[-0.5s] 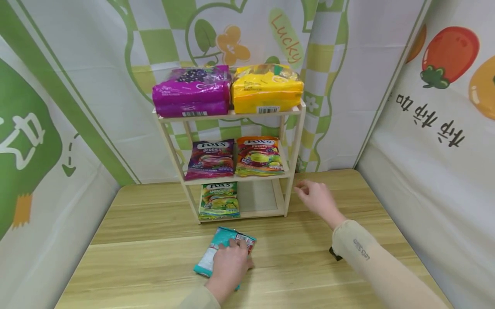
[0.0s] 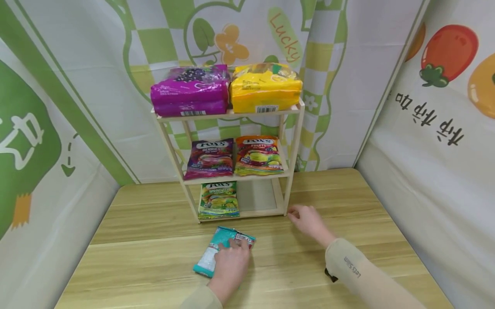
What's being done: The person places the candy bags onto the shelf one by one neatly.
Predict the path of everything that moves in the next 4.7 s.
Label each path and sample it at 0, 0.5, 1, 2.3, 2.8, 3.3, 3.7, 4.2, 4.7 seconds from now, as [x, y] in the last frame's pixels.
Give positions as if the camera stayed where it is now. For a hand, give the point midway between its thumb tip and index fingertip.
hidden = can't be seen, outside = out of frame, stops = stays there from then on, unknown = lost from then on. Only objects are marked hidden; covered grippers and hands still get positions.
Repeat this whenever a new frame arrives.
teal Fox's candy bag: [224, 257] [223, 256] [237, 248] [251, 235] [252, 238] [253, 247] [256, 252] [259, 258] [261, 258]
left hand: [235, 247] [234, 249] [232, 240] [231, 226] [232, 226] [238, 232] [244, 234] [250, 238] [250, 237]
right hand: [281, 213] [273, 228] [268, 233] [259, 233] [260, 232] [261, 223] [254, 227] [258, 234] [260, 228]

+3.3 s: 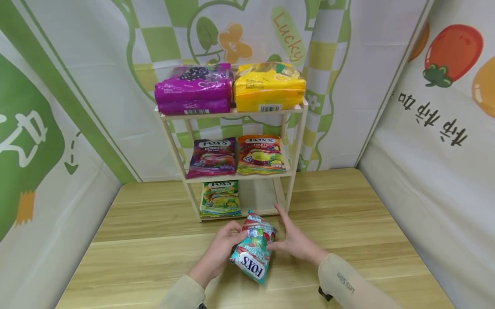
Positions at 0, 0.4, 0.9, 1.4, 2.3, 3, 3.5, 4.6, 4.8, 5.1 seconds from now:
teal Fox's candy bag: [254, 246] [258, 251] [260, 258] [263, 257] [261, 228] [261, 216] [260, 212] stops
left hand: [240, 231] [245, 234] [252, 237] [252, 236] [231, 224] [233, 220] [234, 217] [241, 215] stops
right hand: [263, 222] [256, 227] [259, 233] [262, 227] [275, 211] [278, 209] [277, 211] [275, 217] stops

